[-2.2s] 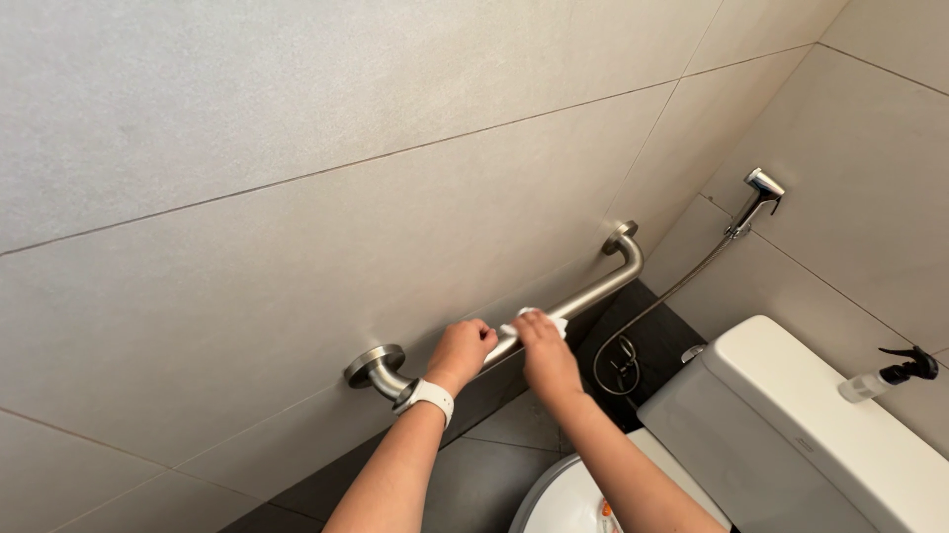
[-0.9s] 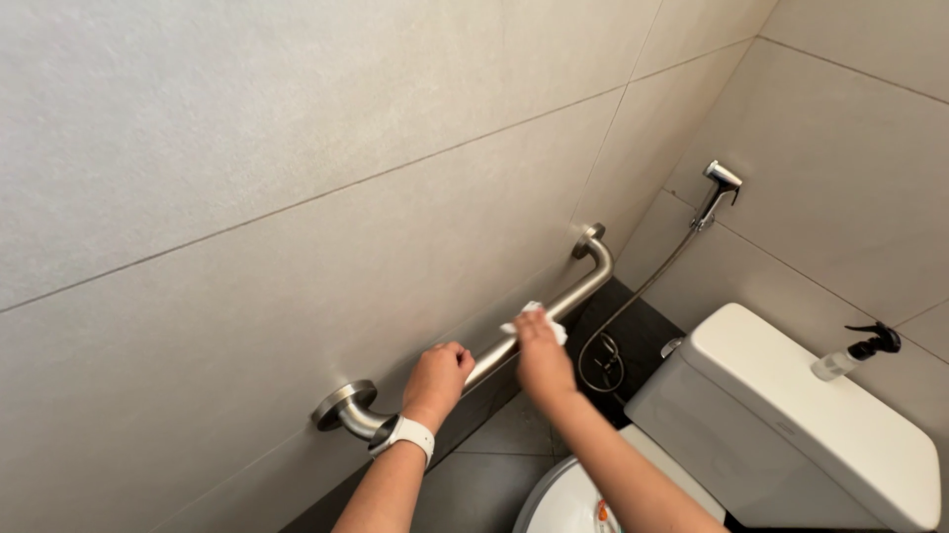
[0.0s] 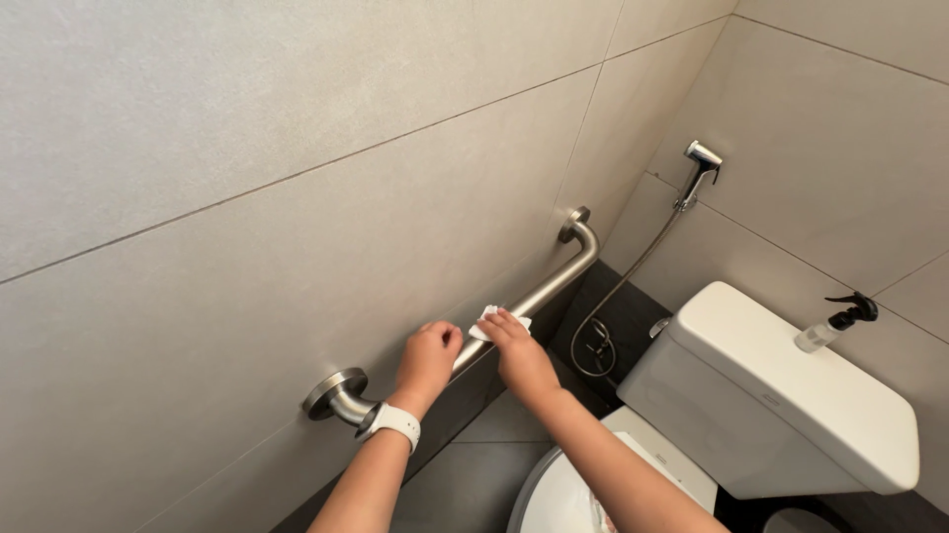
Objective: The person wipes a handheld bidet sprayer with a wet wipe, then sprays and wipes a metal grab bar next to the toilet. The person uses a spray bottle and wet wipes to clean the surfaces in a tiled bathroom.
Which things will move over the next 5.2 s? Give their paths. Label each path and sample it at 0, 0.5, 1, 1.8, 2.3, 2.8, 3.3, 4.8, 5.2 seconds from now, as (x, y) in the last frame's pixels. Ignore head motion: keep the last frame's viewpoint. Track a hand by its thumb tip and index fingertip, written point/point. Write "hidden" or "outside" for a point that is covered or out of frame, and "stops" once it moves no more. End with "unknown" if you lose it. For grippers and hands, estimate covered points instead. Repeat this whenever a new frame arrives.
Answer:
white wet wipe: (494, 321) (543, 186) (617, 43) outside outside outside (582, 64) (516, 310) (529, 295)
left hand: (458, 329)/(456, 335) (548, 187)/(525, 169) (603, 42)/(589, 39) outside outside outside (546, 55)/(530, 55) (504, 298)/(503, 295) (498, 314)/(500, 316)
right hand: (506, 341)/(480, 323) (547, 200)/(555, 165) (628, 41)/(636, 27) outside outside outside/(629, 10) (649, 63)/(652, 37) (532, 326)/(516, 306) (547, 328)/(539, 294)

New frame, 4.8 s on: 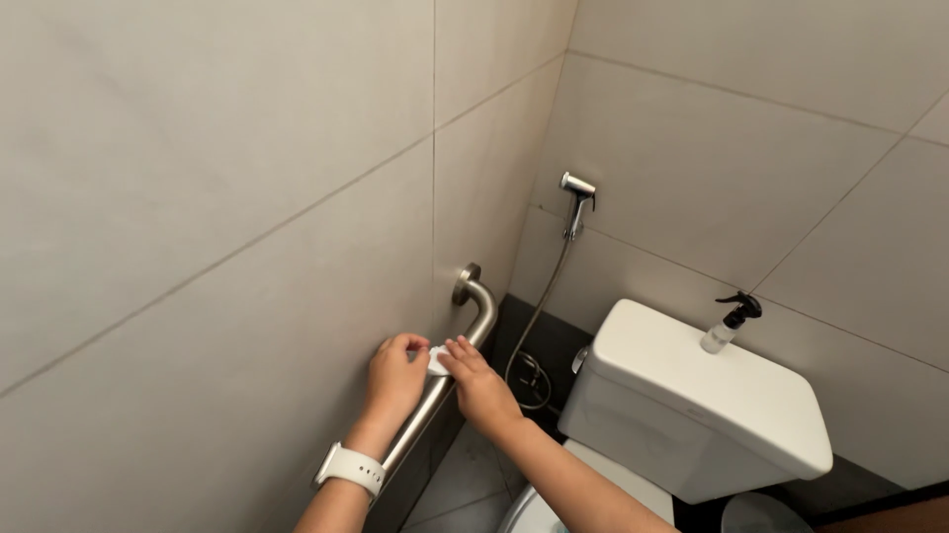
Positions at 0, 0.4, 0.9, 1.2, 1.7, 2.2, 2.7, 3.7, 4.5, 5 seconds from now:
white wet wipe: (439, 360) (450, 341) (464, 311) (460, 317) (471, 302) (471, 293) (470, 303) (482, 315) (475, 310) (475, 354)
left hand: (425, 350)/(424, 346) (424, 366)/(428, 366) (435, 359)/(432, 369) (434, 358)/(433, 367) (438, 359)/(435, 367) (438, 364)/(435, 371) (439, 362)/(435, 370) (443, 359)/(438, 370) (429, 362)/(433, 373) (405, 413)/(407, 430)
right hand: (458, 373)/(438, 356) (474, 372)/(459, 339) (486, 360)/(473, 310) (481, 376)/(470, 318) (469, 322)/(481, 301) (479, 308)/(480, 293) (476, 323)/(479, 306) (490, 303)/(478, 305) (471, 334)/(476, 319) (463, 367)/(459, 355)

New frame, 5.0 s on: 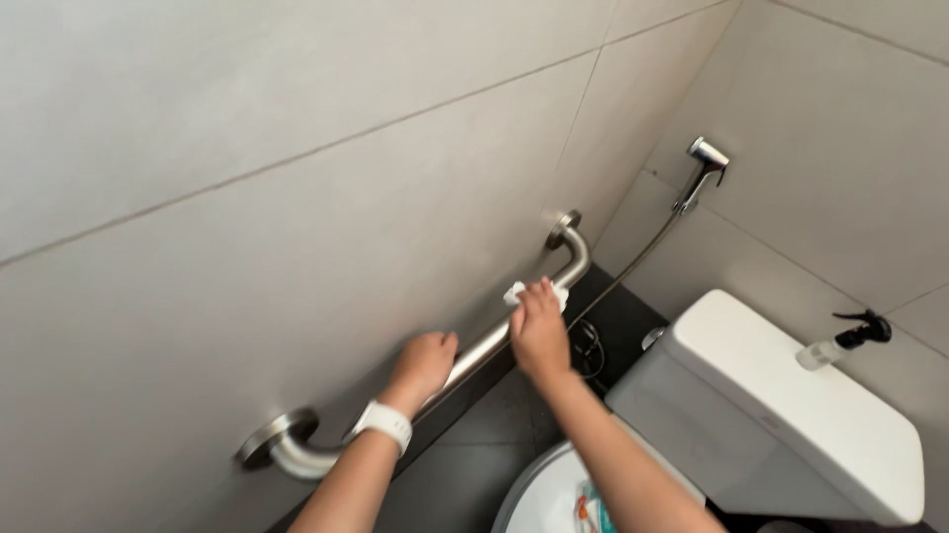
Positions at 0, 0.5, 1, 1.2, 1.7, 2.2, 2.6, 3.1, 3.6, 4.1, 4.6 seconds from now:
white wet wipe: (534, 295) (505, 307) (492, 317) (504, 309) (506, 310) (488, 321) (490, 318) (506, 307) (457, 402) (441, 419) (492, 307)
left hand: (455, 333)/(451, 351) (450, 343)/(448, 359) (450, 341)/(450, 355) (452, 343)/(451, 358) (451, 344)/(452, 359) (454, 339)/(453, 354) (456, 337)/(454, 353) (456, 341)/(455, 357) (456, 344)/(458, 343) (471, 344)/(470, 348) (461, 348)/(462, 347)
right hand: (521, 304)/(517, 292) (500, 323)/(493, 305) (485, 333)/(482, 317) (493, 316)/(489, 308) (492, 319)/(491, 314) (483, 328)/(478, 324) (480, 324)/(479, 325) (484, 310)/(490, 320) (432, 361)/(438, 361) (420, 379)/(414, 367) (497, 298)/(495, 270)

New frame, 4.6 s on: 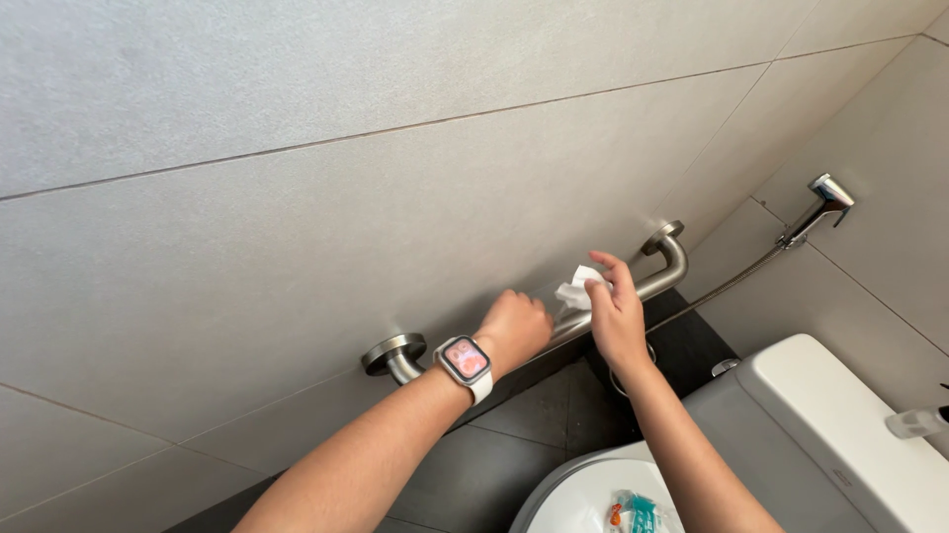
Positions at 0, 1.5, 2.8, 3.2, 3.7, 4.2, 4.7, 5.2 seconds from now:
left hand: (534, 324)/(534, 324) (491, 321)/(488, 335) (487, 320)/(487, 335) (487, 318)/(485, 334) (490, 319)/(489, 335) stops
right hand: (589, 281)/(591, 256) (551, 308)/(550, 305) (544, 306)/(545, 304) (565, 297)/(564, 297) (546, 312)/(546, 313) (502, 319)/(519, 334) (536, 315)/(539, 324) (586, 323)/(580, 292)

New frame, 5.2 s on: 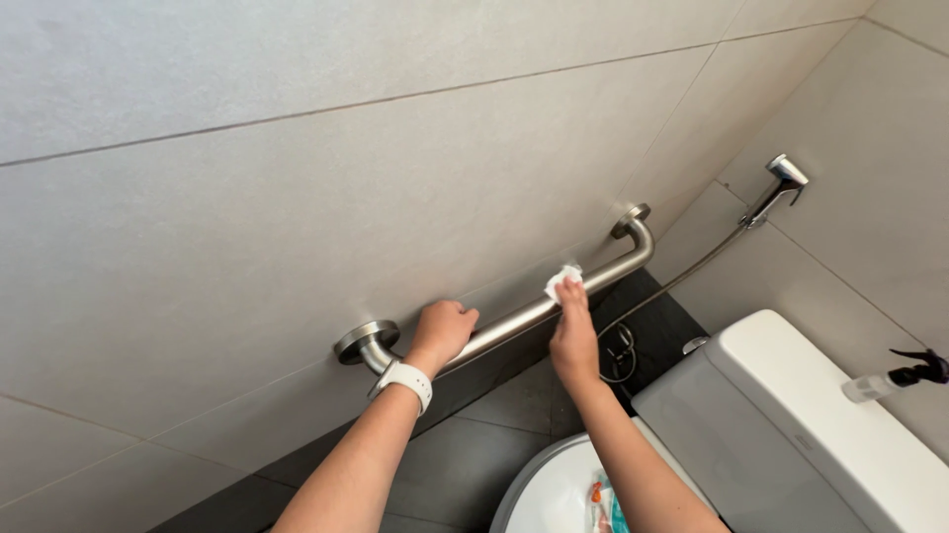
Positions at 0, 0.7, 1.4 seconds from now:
white wet wipe: (564, 281) (527, 300) (522, 302)
right hand: (564, 313)/(557, 283) (542, 314)/(522, 303) (538, 323)/(515, 309)

